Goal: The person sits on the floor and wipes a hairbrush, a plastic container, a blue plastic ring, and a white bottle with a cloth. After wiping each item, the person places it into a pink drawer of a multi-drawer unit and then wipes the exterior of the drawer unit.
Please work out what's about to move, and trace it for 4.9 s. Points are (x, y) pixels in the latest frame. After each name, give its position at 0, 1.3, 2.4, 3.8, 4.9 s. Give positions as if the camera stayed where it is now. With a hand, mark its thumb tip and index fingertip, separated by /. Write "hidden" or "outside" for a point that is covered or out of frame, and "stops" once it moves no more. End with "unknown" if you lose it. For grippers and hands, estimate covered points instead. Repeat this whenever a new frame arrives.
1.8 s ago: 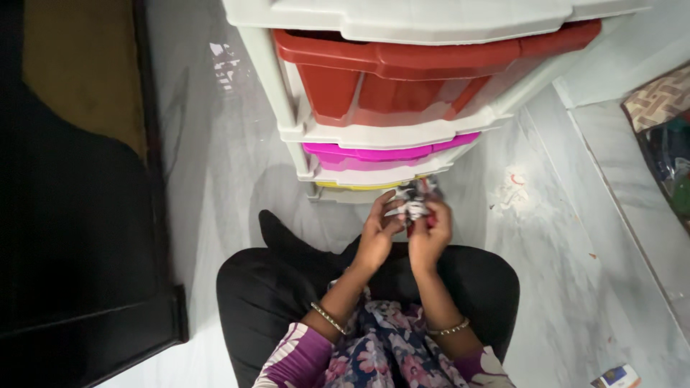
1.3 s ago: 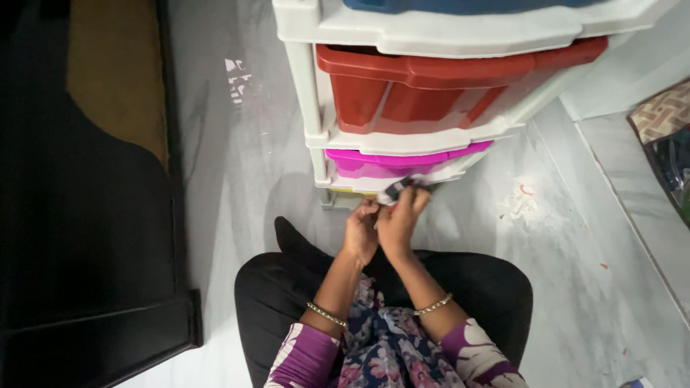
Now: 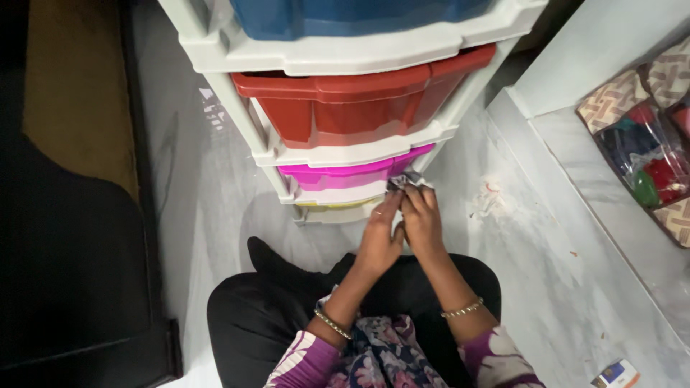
black, white and red patterned cloth: (408, 182) (382, 125) (226, 6) outside outside
left hand: (399, 226)/(398, 192) (417, 187)/(373, 136) (321, 132)/(223, 53) outside outside
right hand: (406, 214)/(401, 195) (380, 155)/(382, 135) (229, 80)/(226, 31) outside outside

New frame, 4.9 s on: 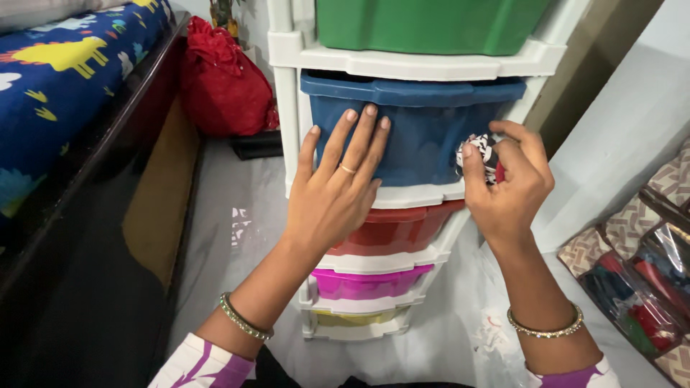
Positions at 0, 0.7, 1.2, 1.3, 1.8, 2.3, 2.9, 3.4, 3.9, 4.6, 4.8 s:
black, white and red patterned cloth: (481, 160) (548, 92) (500, 75) (501, 76) (526, 104) (495, 216) (414, 279) (399, 290) (399, 348) stops
pink plastic drawer: (367, 285) (367, 285) (367, 285) (367, 285) (367, 285) (367, 285) (367, 285) (367, 285) (367, 285) (375, 300) (376, 303)
red plastic drawer: (390, 231) (390, 231) (390, 231) (390, 231) (390, 231) (390, 231) (379, 246) (374, 253) (377, 245) stops
left hand: (376, 179)/(386, 122) (386, 60)/outside (381, 42)/outside (383, 44)/outside (365, 86)/outside (320, 195)/(283, 147) (368, 269)/(377, 242) (368, 285)/(360, 246) (347, 313)/(344, 302) (353, 306)/(357, 308) (353, 305)/(357, 305)
right hand: (469, 148)/(487, 154) (562, 48)/outside (504, 24)/(522, 5) (505, 26)/(526, 5) (533, 64)/(552, 66) (492, 168)/(485, 169) (412, 255)/(423, 234) (399, 269)/(410, 246) (406, 309)/(402, 303) stops

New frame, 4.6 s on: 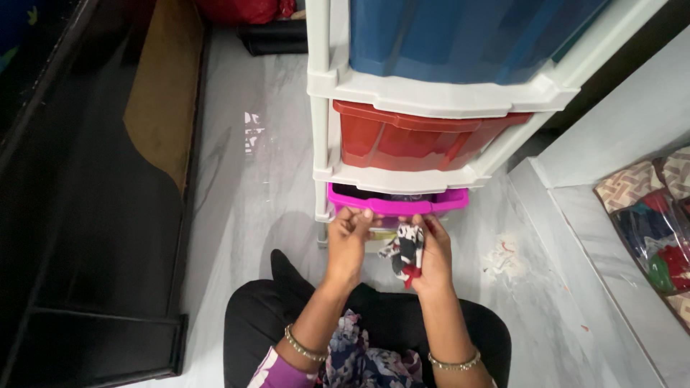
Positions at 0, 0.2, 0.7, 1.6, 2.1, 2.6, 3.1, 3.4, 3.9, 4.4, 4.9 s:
black, white and red patterned cloth: (405, 251) (406, 251) (407, 273) (417, 282) (414, 255) (476, 204) (452, 211) (506, 186) (500, 89) outside hidden
red plastic drawer: (413, 140) (413, 140) (413, 140) (413, 140) (413, 140) (413, 140) (422, 132) (461, 41) stops
blue plastic drawer: (455, 38) (455, 38) (455, 38) (455, 38) (455, 38) (455, 38) (455, 38) (455, 38) outside outside outside
left hand: (370, 211)/(373, 214) (369, 210)/(372, 211) (349, 236)/(345, 234) (360, 248)/(363, 249) (373, 221)/(380, 218) (403, 152)/(403, 139) (404, 176)/(403, 154) (425, 152)/(406, 86) (464, 36)/(450, 4) outside (399, 39)/outside
right hand: (418, 217)/(413, 216) (421, 214)/(415, 215) (413, 244)/(408, 243) (431, 251)/(432, 252) (422, 217)/(420, 214) (483, 160)/(479, 145) (465, 164)/(469, 147) (523, 138)/(551, 102) (518, 9)/outside outside (500, 18)/outside

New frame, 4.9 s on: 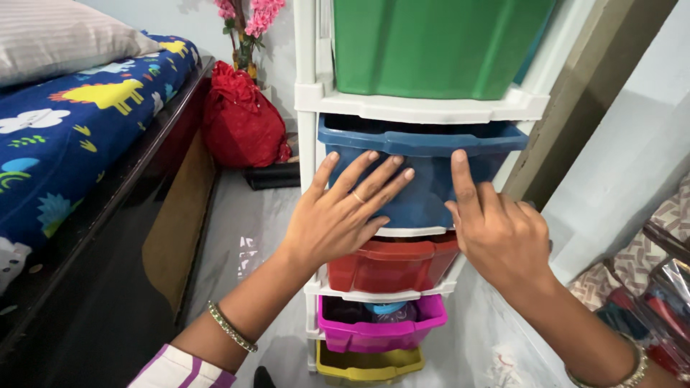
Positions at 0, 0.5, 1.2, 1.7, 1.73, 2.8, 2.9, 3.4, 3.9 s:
black, white and red patterned cloth: hidden hidden (472, 255) (445, 335) (445, 336) outside outside outside outside
yellow plastic drawer: (370, 366) (370, 366) (370, 366) (370, 366) (370, 366) (370, 366) (370, 366) (370, 366) outside
pink plastic drawer: (382, 330) (382, 330) (382, 330) (382, 330) (382, 330) (395, 365) (397, 361) (396, 356) (393, 348)
red plastic drawer: (390, 265) (390, 265) (390, 265) (415, 294) (415, 295) (410, 293) stops
blue plastic drawer: (418, 172) (419, 165) (436, 187) stops
left hand: (383, 216)/(409, 171) (385, 206)/(413, 159) (394, 250)/(411, 202) (395, 343)/(390, 297) (394, 342)/(389, 296) outside/(386, 377) outside/(386, 374) outside/(384, 357) outside
right hand: (454, 205)/(459, 149) (456, 197)/(462, 140) (452, 242)/(472, 201) (425, 324)/(448, 292) (425, 325)/(449, 291) outside/(424, 382) outside/(423, 378) outside/(418, 360) outside

